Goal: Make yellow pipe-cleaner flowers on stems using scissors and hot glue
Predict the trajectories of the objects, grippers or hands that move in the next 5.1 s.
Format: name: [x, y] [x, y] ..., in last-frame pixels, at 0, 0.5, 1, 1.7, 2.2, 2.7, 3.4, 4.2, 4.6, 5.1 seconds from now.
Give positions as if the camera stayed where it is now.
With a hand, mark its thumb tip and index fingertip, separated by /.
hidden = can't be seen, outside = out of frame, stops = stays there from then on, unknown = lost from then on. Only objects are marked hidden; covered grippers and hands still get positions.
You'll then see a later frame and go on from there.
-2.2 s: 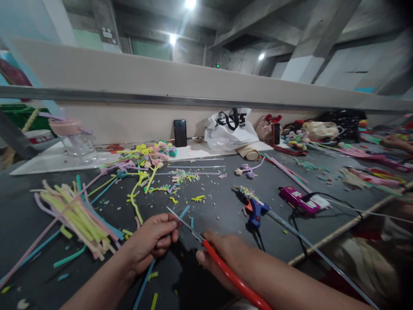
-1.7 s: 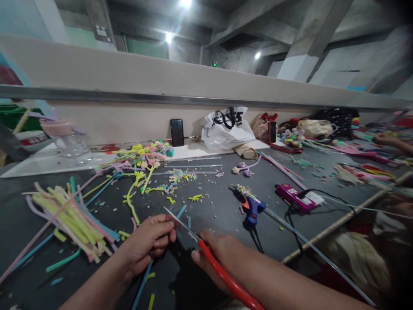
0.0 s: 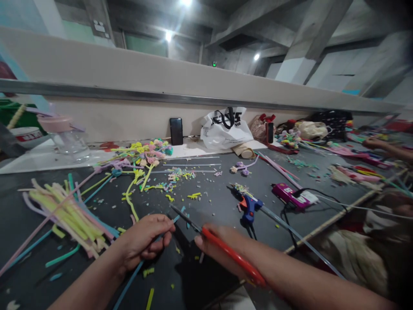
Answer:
blue pipe cleaner: [141, 263] [145, 261] [146, 260] [147, 262] [146, 261] [149, 256] [148, 257] [156, 237] [157, 236] [156, 233]
left hand: [177, 220]/[174, 230] [175, 216]/[173, 225] [176, 217]/[174, 226] [177, 217]/[176, 226] [176, 216]/[177, 225] [175, 216]/[175, 225] [175, 215]/[176, 224] [176, 215]/[178, 225] [175, 217]/[178, 225] [173, 214]/[177, 222]

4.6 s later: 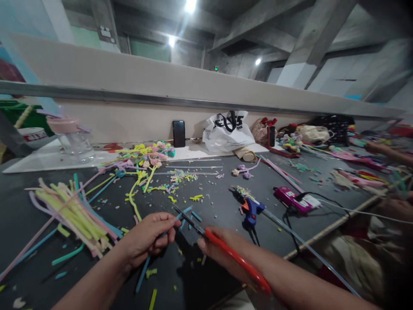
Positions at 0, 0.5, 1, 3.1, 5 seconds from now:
blue pipe cleaner: [160, 237] [159, 235] [162, 234] [176, 214] [173, 210]
left hand: [178, 219]/[180, 227] [176, 215]/[179, 223] [176, 215]/[180, 224] [175, 214]/[178, 224] [172, 212]/[176, 221]

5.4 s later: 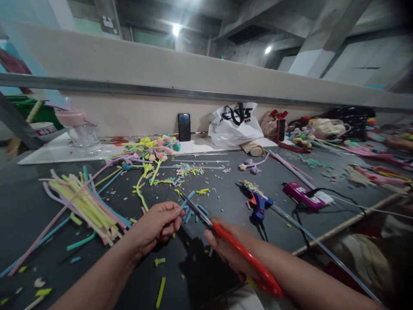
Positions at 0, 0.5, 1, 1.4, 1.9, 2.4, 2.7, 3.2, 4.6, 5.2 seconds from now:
red-handled scissors: [218, 229] [215, 229] [214, 230] [214, 230] [214, 231] [218, 231] [215, 235] [212, 234] hidden [209, 230]
right hand: [204, 232]/[210, 240] [203, 236]/[205, 238] [202, 238]/[204, 237] [202, 235]/[208, 242] [202, 234]/[208, 245] [205, 235]/[209, 239] [205, 243]/[207, 241] [202, 244]/[202, 239] unknown

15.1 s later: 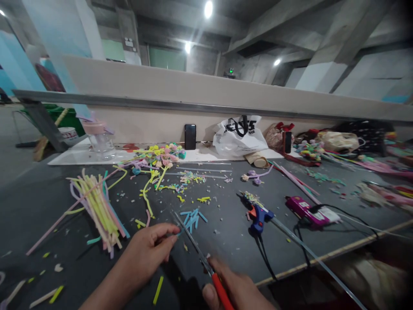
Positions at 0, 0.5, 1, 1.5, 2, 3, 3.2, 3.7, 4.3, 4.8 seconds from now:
red-handled scissors: hidden [210, 277] [209, 278] [208, 280] [207, 283] [209, 270] [211, 272] [214, 261] [213, 263] [219, 244]
left hand: [178, 236]/[182, 233] [182, 230]/[182, 240] [180, 233]/[178, 243] [181, 235]/[181, 244] [183, 239]/[177, 248] [186, 232]/[187, 240] [186, 232]/[187, 241] [188, 228]/[186, 240] [186, 228]/[186, 240] [182, 230]/[180, 241]

